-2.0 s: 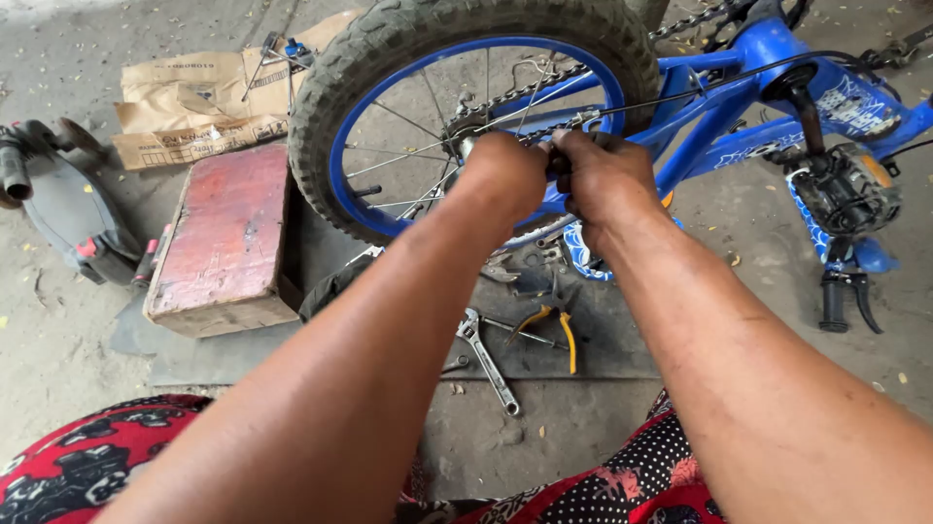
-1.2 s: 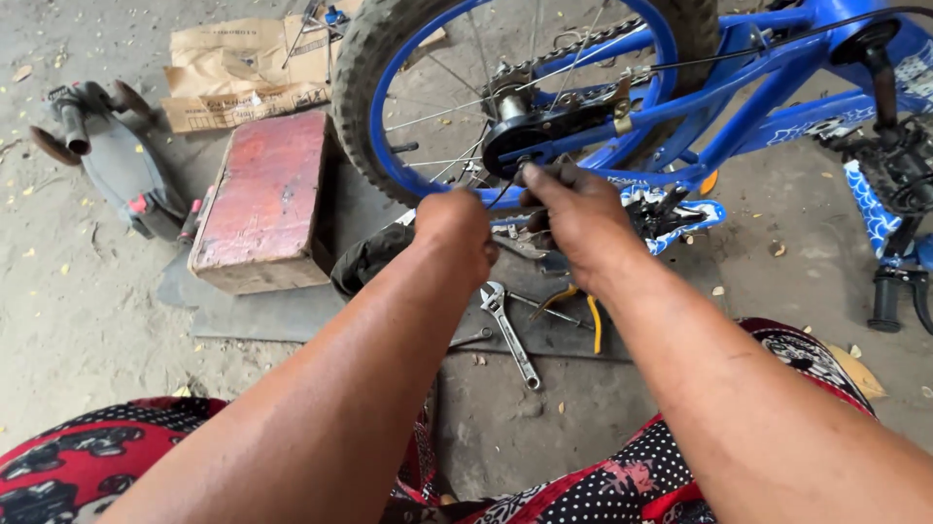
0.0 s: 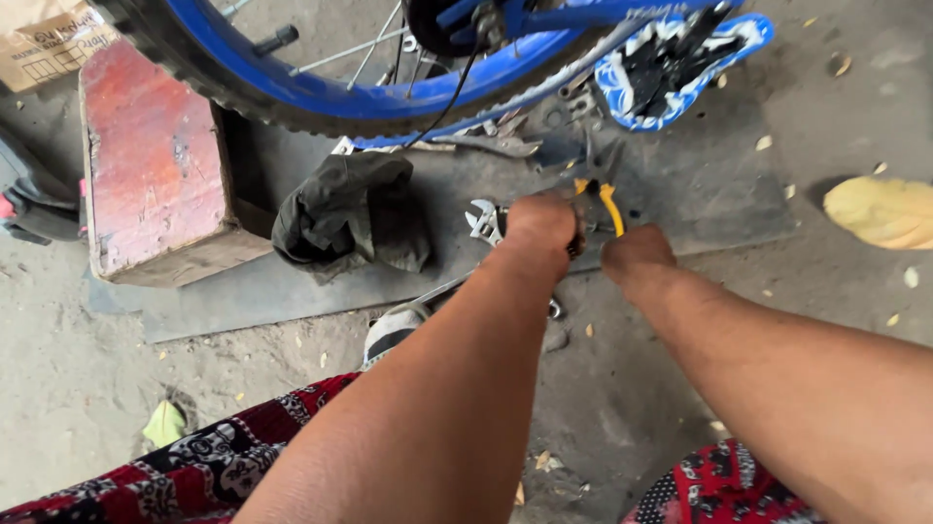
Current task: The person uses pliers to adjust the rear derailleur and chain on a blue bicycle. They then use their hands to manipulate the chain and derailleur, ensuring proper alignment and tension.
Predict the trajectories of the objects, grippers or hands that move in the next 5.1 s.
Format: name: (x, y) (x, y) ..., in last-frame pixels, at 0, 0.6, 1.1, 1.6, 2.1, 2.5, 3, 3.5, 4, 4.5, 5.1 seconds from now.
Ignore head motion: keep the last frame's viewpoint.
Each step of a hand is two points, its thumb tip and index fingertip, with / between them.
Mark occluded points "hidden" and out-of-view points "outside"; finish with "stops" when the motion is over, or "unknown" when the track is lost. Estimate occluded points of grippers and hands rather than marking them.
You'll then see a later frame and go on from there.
yellow and black needle-nose pliers: (595, 192) (559, 269) (574, 274) (627, 264) (630, 252) (622, 251) (607, 250) (595, 251) (601, 250) (601, 248) (592, 252)
left hand: (565, 189)/(576, 195) (547, 206)/(527, 239) (551, 220)/(560, 248) (581, 145)/(564, 114) (558, 128)/(533, 127) (555, 136)/(544, 147) (551, 137)/(533, 154) (526, 141)/(529, 145) (531, 144)/(524, 140) (533, 144)/(524, 140) (538, 148)/(530, 147)
right hand: (616, 250)/(624, 253) (559, 234)/(570, 255) (572, 303)/(556, 288) (609, 299)/(588, 268) (610, 287)/(584, 256) (605, 288)/(573, 260) (591, 278)/(573, 262) (561, 260)/(580, 280) (575, 262)/(566, 267) (579, 257)/(575, 269) (581, 243)/(572, 280)

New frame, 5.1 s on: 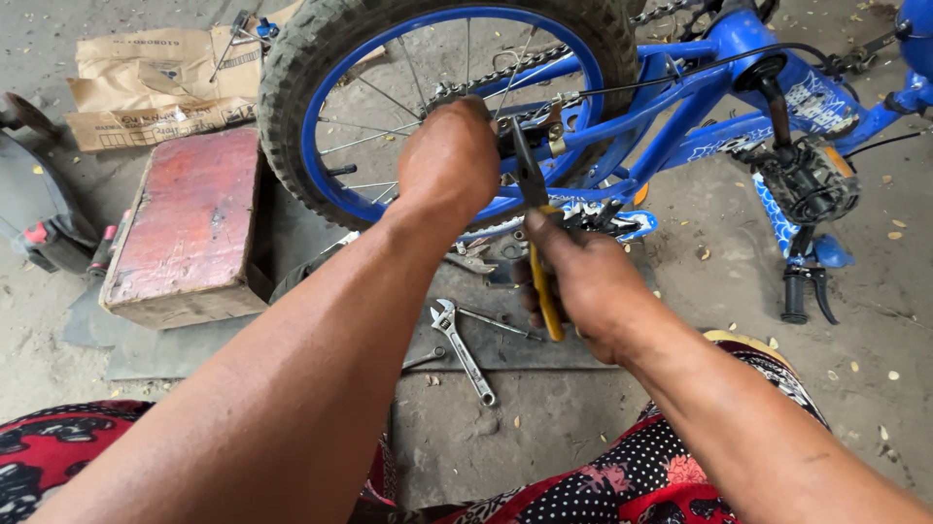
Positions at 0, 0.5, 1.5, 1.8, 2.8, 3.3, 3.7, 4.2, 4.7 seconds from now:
yellow and black needle-nose pliers: (542, 218) (547, 218) (553, 229) (549, 222) (561, 225) (563, 221) (559, 223) (558, 213) (566, 222)
left hand: (488, 127)/(481, 127) (481, 126)/(472, 118) (497, 115)/(490, 142) (496, 124)/(488, 140) (491, 130)/(482, 147) (495, 143)/(499, 155) (488, 141)/(481, 154) (487, 126)/(484, 121) (503, 132)/(506, 156)
right hand: (533, 220)/(526, 257) (538, 222)/(519, 240) (547, 248)/(521, 249) (538, 249)/(518, 243) (538, 249)/(541, 260) (551, 248)/(580, 231) (553, 235)/(534, 239) (544, 213)/(527, 232) (549, 243)/(563, 250)

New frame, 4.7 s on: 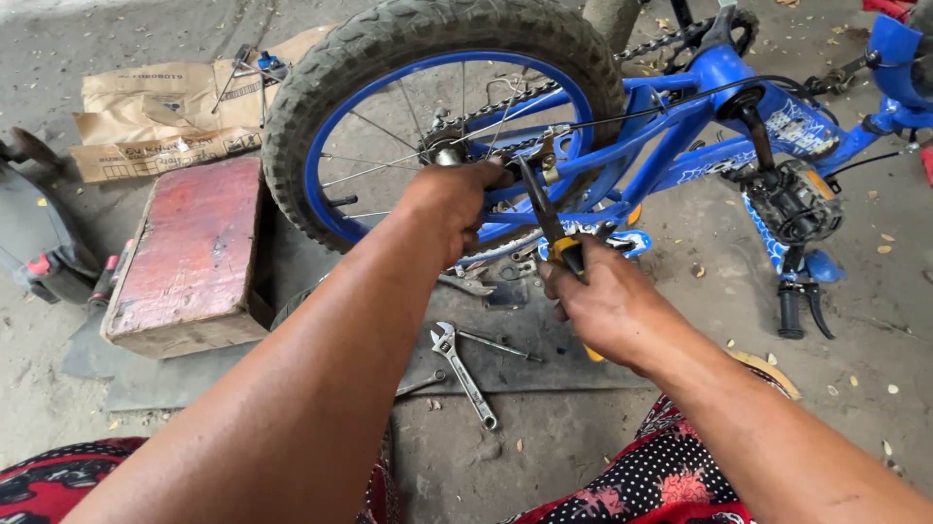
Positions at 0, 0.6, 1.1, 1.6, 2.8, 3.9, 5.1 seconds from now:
yellow and black needle-nose pliers: (563, 247) (552, 246) (555, 247) (558, 248) (553, 235) stops
left hand: (501, 161)/(504, 183) (493, 168)/(492, 159) (482, 175)/(481, 168) (482, 176)/(481, 168) (477, 181)/(479, 173) (478, 188)/(477, 181) (490, 145)/(488, 155)
right hand: (546, 268)/(560, 274) (535, 246)/(527, 273) (558, 253)/(541, 265) (542, 270)/(532, 275) (557, 240)/(540, 252) (554, 236)/(538, 250) (563, 253)/(540, 258)

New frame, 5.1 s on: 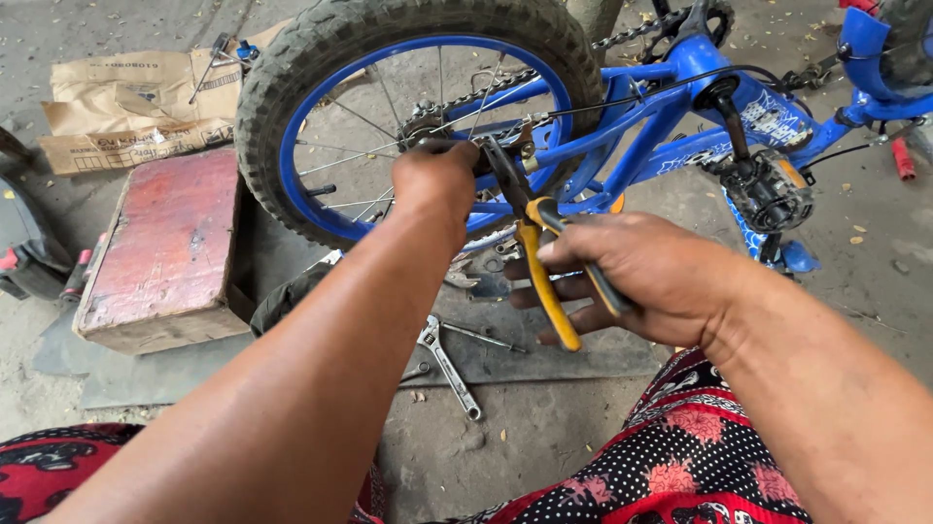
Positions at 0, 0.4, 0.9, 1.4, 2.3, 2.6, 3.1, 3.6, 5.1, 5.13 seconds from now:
yellow and black needle-nose pliers: (535, 221) (537, 217) (539, 221) (545, 222) (543, 236) (547, 238) (546, 236) (543, 225) (550, 225) (551, 225)
left hand: (474, 138)/(472, 148) (480, 155)/(473, 152) (481, 158)/(478, 150) (481, 159)/(480, 152) (481, 150)/(469, 153) (464, 154)/(454, 161) (468, 155)/(458, 163) (476, 148)/(477, 140) (485, 153)/(494, 162) (485, 153)/(494, 162)
right hand: (546, 242)/(524, 248) (548, 224)/(527, 243) (544, 236)/(526, 249) (548, 240)/(538, 256) (531, 271)/(525, 276) (554, 277)/(534, 260) (540, 281)/(540, 279) (539, 263)/(537, 265) (540, 265)/(549, 255) (540, 264)/(551, 253)

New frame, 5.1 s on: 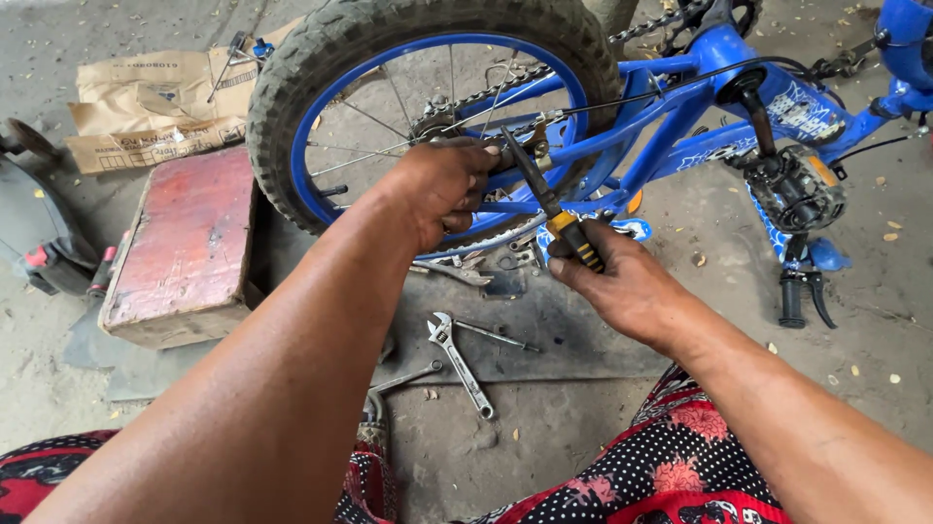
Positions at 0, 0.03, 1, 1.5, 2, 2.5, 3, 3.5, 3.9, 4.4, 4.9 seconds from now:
left hand: (496, 151)/(505, 160) (496, 152)/(505, 160) (491, 155)/(488, 158) (493, 157)/(490, 160) (491, 158)/(490, 159) (491, 154)/(489, 155) (490, 155)/(486, 160) (489, 159)/(486, 163) (490, 157)/(487, 166) (492, 157)/(487, 162) (484, 154)/(478, 150)
right hand: (552, 265)/(561, 254) (552, 264)/(563, 253) (553, 259)/(557, 262) (548, 258)/(558, 267) (548, 255)/(566, 255) (546, 259)/(563, 253) (543, 259)/(551, 274) (544, 260)/(557, 268) (545, 259)/(564, 258) (544, 252)/(546, 271) (558, 256)/(548, 262)

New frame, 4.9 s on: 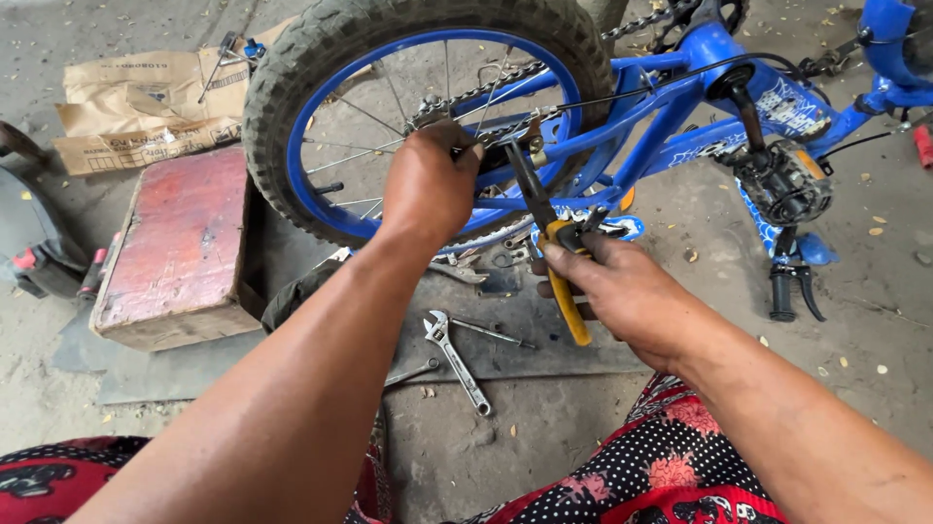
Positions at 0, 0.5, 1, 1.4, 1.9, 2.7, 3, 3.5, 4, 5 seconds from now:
yellow and black needle-nose pliers: (555, 233) (552, 218) (554, 227) (553, 223) (546, 227) (538, 231) (539, 221) (539, 212) (540, 212) (534, 218)
left hand: (479, 153)/(473, 149) (482, 149)/(484, 164) (476, 155)/(472, 152) (476, 152)/(472, 151) (475, 147)/(472, 157) (479, 163)/(462, 165) (483, 141)/(476, 141) (489, 142)/(487, 162) (492, 144)/(494, 163) (485, 150)/(485, 175)
right hand: (554, 253)/(544, 260) (541, 238)/(540, 242) (542, 252)/(546, 260) (541, 239)/(532, 245) (537, 252)/(535, 259) (525, 252)/(527, 256) (525, 234)/(521, 251) (532, 227)/(519, 224) (526, 232)/(525, 234) (521, 244)/(533, 249)

